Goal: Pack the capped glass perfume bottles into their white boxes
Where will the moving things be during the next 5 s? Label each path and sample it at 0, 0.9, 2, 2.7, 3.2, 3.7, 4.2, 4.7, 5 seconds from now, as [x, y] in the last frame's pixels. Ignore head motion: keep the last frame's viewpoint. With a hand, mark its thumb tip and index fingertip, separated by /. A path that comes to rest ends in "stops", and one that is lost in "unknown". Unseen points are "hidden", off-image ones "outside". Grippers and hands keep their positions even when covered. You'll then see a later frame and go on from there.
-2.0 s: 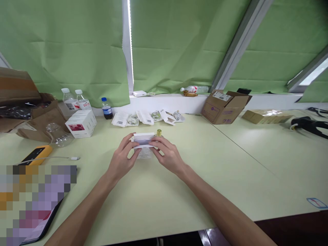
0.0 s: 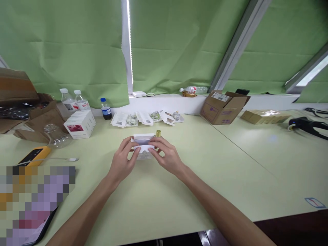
left hand: [139, 150]/[141, 147] [139, 149]/[136, 141] [138, 149]/[137, 139] [138, 148]/[136, 139] [139, 149]/[138, 136] [140, 149]/[139, 138] [140, 149]/[138, 137] [140, 149]/[135, 134] [144, 151]/[140, 137]
right hand: [152, 150]/[148, 145] [153, 149]/[149, 142] [154, 147]/[152, 138] [153, 146]/[152, 139] [152, 149]/[150, 136] stops

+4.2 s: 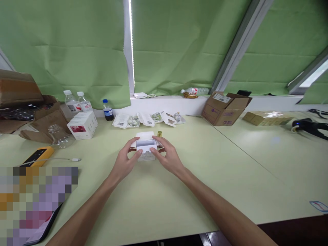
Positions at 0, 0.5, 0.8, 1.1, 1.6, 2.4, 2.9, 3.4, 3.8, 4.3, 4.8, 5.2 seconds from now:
glass perfume bottle with gold cap: [160, 137] [160, 137] [160, 137] [160, 137] [160, 137] [161, 140] [163, 141] [164, 141] [164, 141] [168, 133] [168, 136] [160, 143]
left hand: [141, 150]/[140, 138] [142, 150]/[137, 135] [146, 152]/[141, 138] [144, 153]/[136, 137] [144, 155]/[144, 147] [144, 155]/[144, 148] [144, 155]/[144, 148] [144, 155]/[144, 147] [145, 157]/[144, 150] [143, 154]/[142, 147] stops
right hand: [153, 149]/[153, 137] [153, 149]/[153, 136] [153, 148]/[152, 137] [154, 148]/[152, 137] [164, 140]/[161, 134] [162, 144]/[161, 139] [160, 143]/[160, 139] [159, 143]/[160, 139] [160, 144]/[161, 141] [168, 136]/[169, 132] [167, 142]/[168, 133] [160, 149]/[158, 139]

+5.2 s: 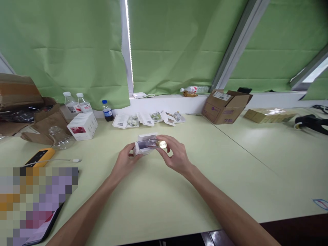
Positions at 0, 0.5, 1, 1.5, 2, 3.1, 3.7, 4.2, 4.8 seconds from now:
white perfume box: [146, 145] [145, 145] [145, 149] [145, 149] stops
glass perfume bottle with gold cap: [158, 143] [154, 146] [151, 150] [150, 151] [149, 151] [148, 152] stops
right hand: [159, 149]/[157, 138] [158, 153]/[153, 141] [155, 156]/[151, 144] [153, 157]/[150, 147] [152, 157]/[149, 148] [156, 152]/[148, 150] [153, 152]/[149, 156] [150, 153]/[147, 151] [150, 153]/[149, 152]

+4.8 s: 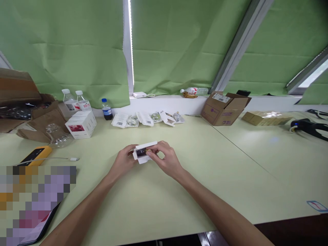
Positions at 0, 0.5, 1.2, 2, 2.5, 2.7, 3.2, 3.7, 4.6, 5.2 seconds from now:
glass perfume bottle with gold cap: [145, 152] [144, 152] [144, 152] [143, 152] [144, 152] [144, 150] [144, 144] [143, 143] hidden hidden
left hand: [141, 158]/[143, 148] [141, 158]/[144, 148] [142, 157]/[143, 149] [141, 157]/[143, 148] [142, 157]/[143, 149] [143, 157]/[144, 147] [143, 154]/[144, 148] [139, 147]/[140, 142] [140, 145]/[142, 143] [139, 145]/[144, 144]
right hand: [149, 153]/[148, 152] [149, 153]/[148, 151] [149, 154]/[148, 154] [148, 157]/[144, 155] [148, 157]/[144, 155] [149, 156]/[144, 153] [157, 148]/[156, 140] [155, 146]/[156, 134] [152, 143]/[151, 148] [152, 145]/[146, 145]

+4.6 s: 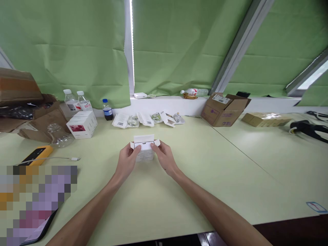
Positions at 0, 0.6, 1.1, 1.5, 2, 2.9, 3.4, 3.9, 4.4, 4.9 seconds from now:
left hand: [141, 145]/[143, 143] [140, 145]/[144, 145] [140, 146]/[142, 143] [139, 147]/[142, 144] [139, 146]/[142, 143] [142, 145]/[143, 146] [142, 143]/[144, 144] [133, 140]/[143, 139] [139, 144]/[142, 147] [138, 143]/[143, 145]
right hand: [153, 144]/[151, 148] [152, 145]/[146, 145] [152, 146]/[144, 143] [152, 147]/[143, 145] [151, 146]/[144, 145] [151, 144]/[144, 147] [151, 142]/[144, 144] [160, 139]/[146, 141] [152, 143]/[146, 144] [154, 141]/[147, 147]

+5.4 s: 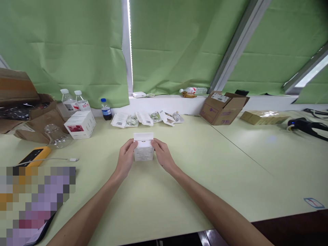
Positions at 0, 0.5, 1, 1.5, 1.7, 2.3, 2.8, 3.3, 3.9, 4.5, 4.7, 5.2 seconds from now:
left hand: [138, 142]/[143, 143] [137, 142]/[142, 142] [136, 142]/[140, 137] [142, 149]/[138, 136] [140, 147]/[138, 138] [136, 144]/[139, 139] [136, 144]/[141, 141] [142, 149]/[143, 142] [141, 149]/[143, 143] [139, 148]/[141, 140] stops
right hand: [153, 140]/[152, 149] [154, 141]/[153, 148] [155, 140]/[150, 144] [150, 150]/[149, 136] [150, 149]/[150, 139] [154, 144]/[149, 140] [155, 143]/[149, 140] [151, 147]/[148, 141] [151, 148]/[147, 141] [151, 149]/[148, 138] [152, 149]/[147, 139] [152, 146]/[148, 140]

